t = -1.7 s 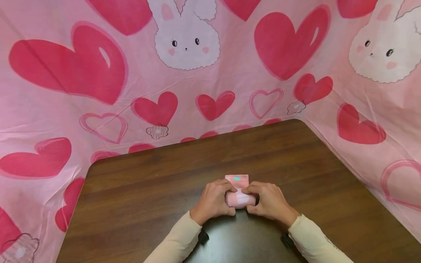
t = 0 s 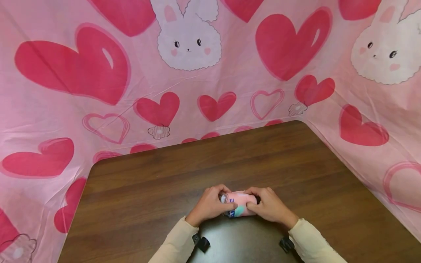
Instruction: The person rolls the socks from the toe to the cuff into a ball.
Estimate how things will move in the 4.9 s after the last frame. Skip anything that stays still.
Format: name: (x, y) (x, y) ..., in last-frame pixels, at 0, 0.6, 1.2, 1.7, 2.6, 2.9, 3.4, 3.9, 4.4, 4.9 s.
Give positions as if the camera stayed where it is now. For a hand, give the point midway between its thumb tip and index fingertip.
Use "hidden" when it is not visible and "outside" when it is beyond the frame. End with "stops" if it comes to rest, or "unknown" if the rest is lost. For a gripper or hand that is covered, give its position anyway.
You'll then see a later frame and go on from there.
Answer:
pink patterned pair of socks: (238, 203) (235, 203) (237, 198) (237, 196) (233, 190) (229, 185) (228, 180) (229, 178) (231, 178) (234, 174)
left hand: (235, 202) (233, 201) (236, 202) (237, 199) (229, 192) (225, 187) (226, 183) (227, 182) (229, 181) (231, 174)
right hand: (246, 202) (241, 210) (242, 201) (241, 198) (238, 186) (241, 182) (239, 177) (235, 179) (235, 178) (237, 176)

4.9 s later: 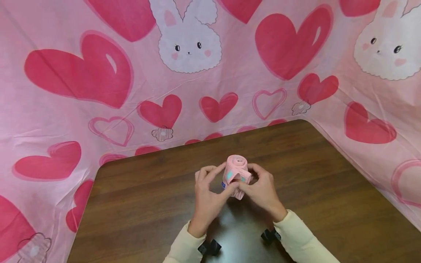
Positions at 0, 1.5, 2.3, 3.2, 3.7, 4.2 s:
pink patterned pair of socks: (236, 175) (229, 188) (233, 196) (242, 184) (247, 184) (249, 183)
left hand: (233, 175) (232, 175) (234, 182) (233, 187) (236, 186) (238, 177)
right hand: (239, 176) (234, 201) (236, 198) (247, 190) (258, 185) (261, 185)

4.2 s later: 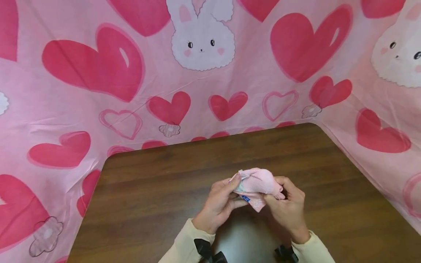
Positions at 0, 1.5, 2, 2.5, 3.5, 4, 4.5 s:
pink patterned pair of socks: (257, 186) (259, 186) (265, 181) (258, 170) (249, 175) (247, 179) (240, 180)
left hand: (246, 179) (250, 174) (250, 181) (248, 180) (253, 173) (251, 177) (244, 178)

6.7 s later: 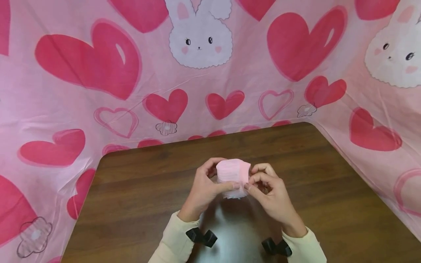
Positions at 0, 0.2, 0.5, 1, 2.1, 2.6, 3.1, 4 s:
left hand: (233, 174) (229, 172) (230, 175) (227, 172) (225, 175) (225, 177) (226, 180) unknown
right hand: (247, 188) (249, 187) (247, 178) (247, 170) (242, 174) (241, 177) (241, 181) unknown

